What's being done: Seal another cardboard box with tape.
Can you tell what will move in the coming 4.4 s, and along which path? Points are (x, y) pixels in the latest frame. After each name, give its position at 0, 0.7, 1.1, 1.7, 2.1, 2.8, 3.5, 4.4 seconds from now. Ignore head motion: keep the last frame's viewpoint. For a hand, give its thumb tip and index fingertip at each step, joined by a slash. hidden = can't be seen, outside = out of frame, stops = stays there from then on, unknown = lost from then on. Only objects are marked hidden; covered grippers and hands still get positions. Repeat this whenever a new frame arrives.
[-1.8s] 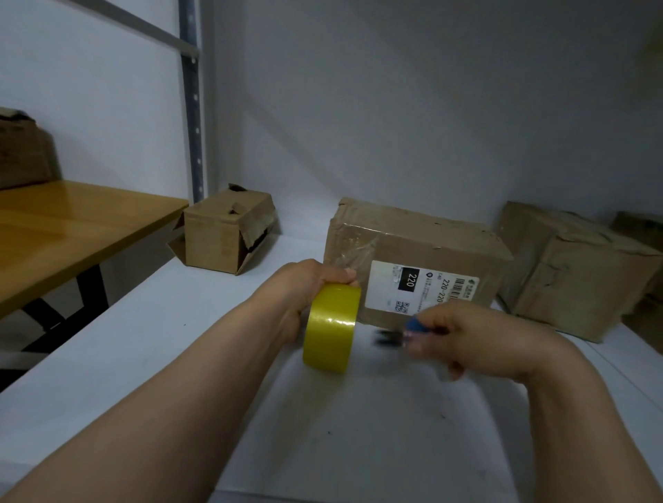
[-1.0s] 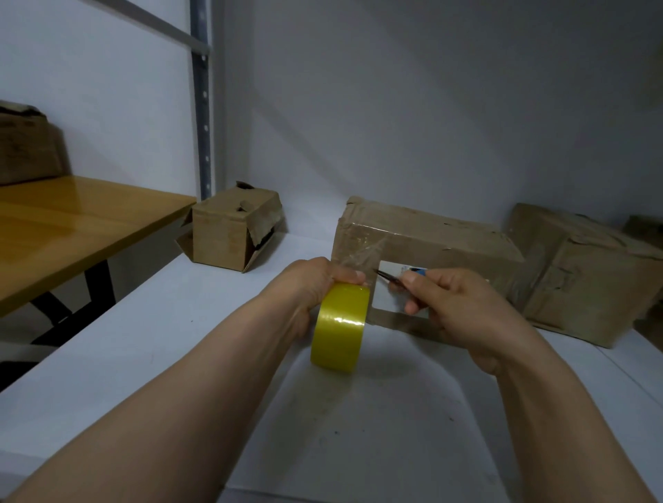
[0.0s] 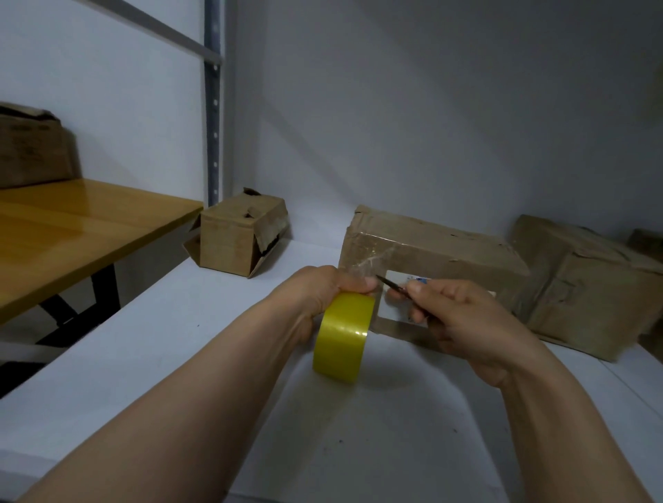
yellow tape roll: (343, 337) (341, 338) (340, 339) (315, 338) (299, 313) (302, 310) (304, 328) (254, 248)
pink thread snips: (400, 289) (404, 298) (372, 241) (399, 267) (428, 232) (417, 261) (540, 258) (372, 344)
cardboard box with white shipping label: (433, 273) (433, 273) (443, 278) (438, 278) (434, 280) (427, 280) (431, 292) (459, 306)
left hand: (379, 292)/(364, 294) (379, 295)/(362, 296) (373, 298)/(366, 299) (351, 292)/(352, 299) (333, 264)/(333, 273) (328, 261)/(340, 269) (335, 283)/(334, 290) (280, 162)/(291, 178)
right hand: (410, 278)/(394, 304) (404, 291)/(402, 315) (351, 261)/(387, 238) (396, 247)/(402, 249) (401, 217)/(412, 225) (444, 269)/(421, 231) (524, 246)/(503, 255) (370, 362)/(388, 357)

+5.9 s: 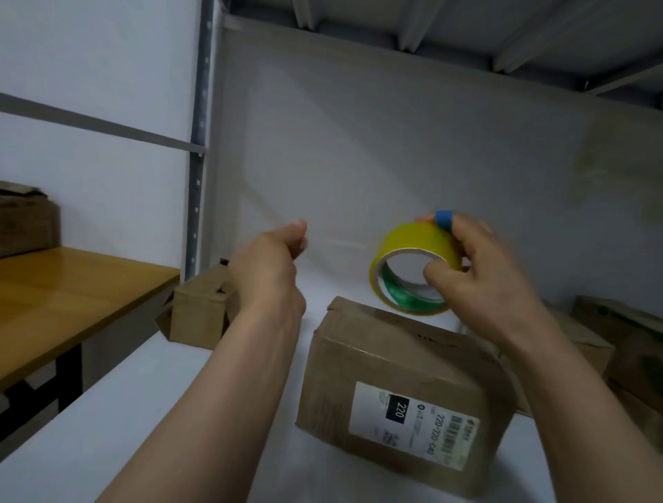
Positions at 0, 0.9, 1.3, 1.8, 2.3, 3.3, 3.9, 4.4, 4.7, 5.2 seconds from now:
yellow tape roll: (416, 268) (405, 303) (404, 304) (400, 299) (387, 287) (418, 319) (519, 394) (518, 408) (529, 448) (496, 501)
cardboard box with white shipping label: (406, 394) (406, 394) (405, 392) (411, 396) (402, 409) (417, 442) (426, 457) (431, 477) (421, 473) (422, 468)
left hand: (307, 227)/(299, 230) (304, 309)/(302, 315) (323, 337)/(319, 342) (376, 321)/(344, 296) (366, 332)/(350, 264) (411, 376)/(408, 322) (412, 383)/(435, 373) (453, 453)/(456, 377) (439, 435)/(462, 381) (448, 434)/(478, 372)
right hand: (426, 262)/(420, 220) (419, 305)/(418, 256) (419, 306)/(418, 257) (397, 311)/(412, 281) (380, 316)/(383, 297) (426, 288)/(414, 309) (518, 305)/(509, 353) (516, 324)/(497, 361) (533, 366)/(506, 403) (518, 443)/(488, 448)

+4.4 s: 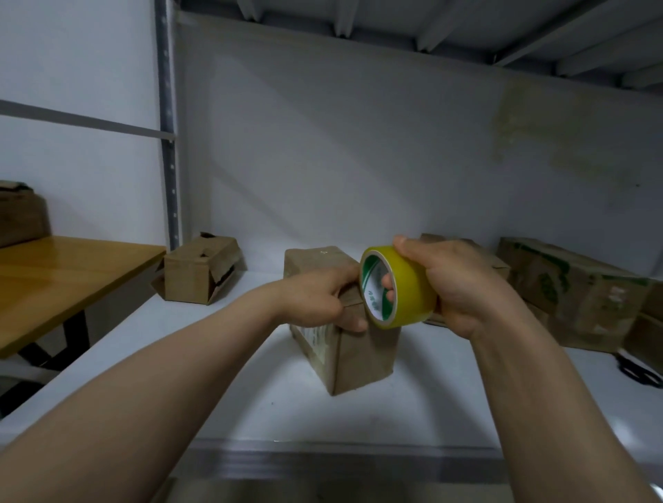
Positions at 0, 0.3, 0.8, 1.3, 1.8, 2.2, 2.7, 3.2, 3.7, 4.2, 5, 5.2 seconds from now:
yellow tape roll: (397, 286) (404, 308) (397, 354) (386, 379) (379, 185) (332, 196) (362, 210) (387, 302) (361, 337) (339, 223) (314, 243) (314, 243)
cardboard box with white shipping label: (342, 327) (339, 328) (340, 327) (345, 319) (352, 275) (323, 308) (324, 313) (315, 320) (321, 317) (336, 298) (318, 342) (316, 340)
left hand: (367, 327)/(376, 286) (362, 320)/(381, 288) (368, 319)/(391, 281) (363, 320)/(390, 278) (327, 190)/(354, 184) (329, 231)/(310, 182) (344, 279)/(316, 182) (342, 274)/(351, 214) (345, 267)/(362, 233) (297, 194)/(323, 197) (310, 290)/(315, 233) (307, 293)/(314, 252)
right hand: (393, 235)/(386, 261) (405, 260)/(392, 285) (409, 316)/(396, 326) (405, 337)/(381, 353) (392, 144)/(367, 165) (339, 157)/(323, 184) (350, 139)/(360, 169) (370, 232)/(377, 267) (380, 293)/(352, 312) (367, 203)/(345, 201) (314, 241)/(307, 243) (317, 230)/(312, 241)

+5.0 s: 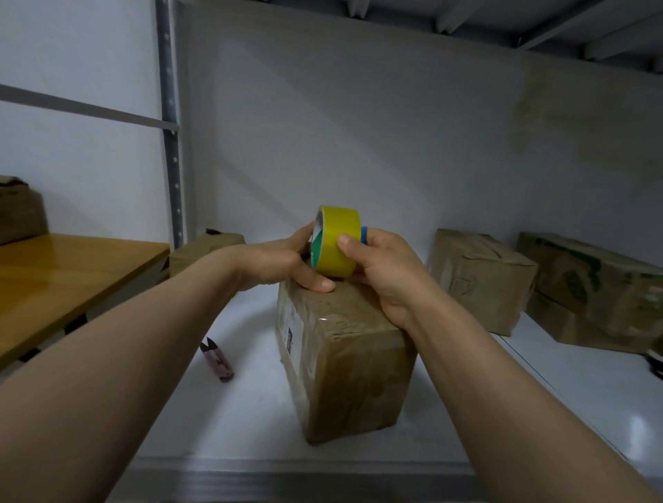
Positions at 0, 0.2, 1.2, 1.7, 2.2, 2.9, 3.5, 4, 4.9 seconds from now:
yellow tape roll: (336, 242) (336, 242) (396, 313) (402, 320) (404, 424) (402, 413) (370, 187) (353, 177) (374, 218)
cardboard box with white shipping label: (347, 353) (345, 351) (347, 360) (347, 353) (348, 347) (340, 363) (344, 293) (336, 272) (329, 272)
left hand: (332, 293)/(334, 230) (329, 296)/(332, 251) (340, 300)/(350, 268) (328, 294)/(349, 272) (334, 292)/(346, 269) (356, 373)/(378, 297) (331, 233)/(346, 233) (333, 211)/(328, 190) (346, 272)/(310, 184)
right hand: (336, 239)/(328, 242) (340, 227)/(334, 240) (413, 272)/(394, 264) (422, 278)/(388, 266) (424, 394)/(391, 383) (430, 356)/(387, 362) (378, 149)/(366, 153) (355, 148)/(351, 165) (360, 145)/(361, 177)

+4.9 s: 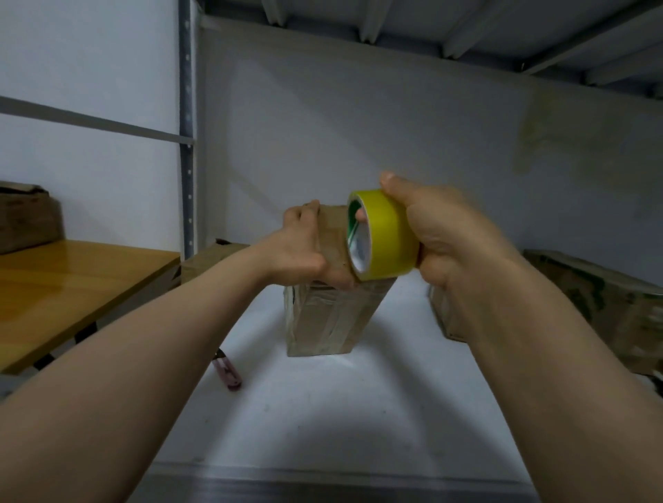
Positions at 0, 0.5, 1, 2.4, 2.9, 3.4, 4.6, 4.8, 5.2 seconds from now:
yellow tape roll: (382, 234) (381, 307) (346, 329) (348, 304) (354, 323) (356, 318) (352, 320) stops
pink thread snips: (227, 370) (227, 370) (227, 370) (227, 370) (282, 312) (348, 243) (389, 283) (383, 283) (382, 285)
cardboard box with white shipping label: (337, 285) (337, 275) (343, 269) (350, 256) (367, 255) stops
left hand: (353, 285)/(320, 200) (352, 289)/(331, 211) (349, 278)/(355, 217) (362, 263)/(371, 267) (361, 275)/(363, 287) (366, 279)/(371, 277) (367, 284)/(367, 285) stops
right hand: (370, 167)/(371, 196) (377, 254)/(366, 282) (348, 289)/(359, 310) (356, 239)/(356, 212) unknown

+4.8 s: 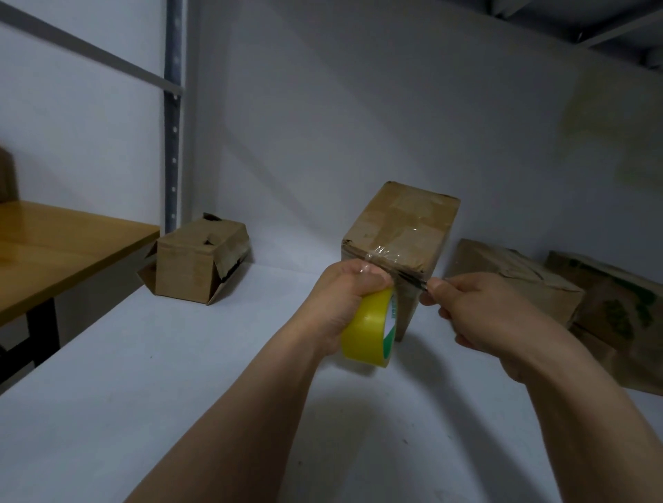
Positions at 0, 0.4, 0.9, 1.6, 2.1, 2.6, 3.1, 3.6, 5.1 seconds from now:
yellow tape roll: (369, 326) (371, 327) (368, 329) (363, 358) (337, 330) (354, 319) (359, 323) (356, 287) (230, 322)
pink thread snips: (416, 282) (416, 285) (409, 282) (395, 245) (389, 341) (389, 372) stops
cardboard box with white shipping label: (400, 247) (400, 247) (400, 247) (400, 248) (391, 274) (391, 274) (391, 274) (391, 274) (357, 300)
left hand: (391, 281)/(394, 280) (393, 282)/(394, 282) (391, 285)/(394, 288) (394, 308)/(400, 311) (363, 281)/(367, 286) (361, 263)/(370, 272) (395, 339)/(376, 276) (382, 325)/(365, 256) (295, 236)/(295, 248)
right hand: (430, 274)/(422, 298) (427, 280)/(421, 308) (411, 283)/(414, 304) (385, 257)/(399, 230) (371, 358)/(383, 353) (364, 282)/(361, 277) (386, 296)/(389, 298) (383, 292)/(380, 301) (379, 291)/(389, 319)

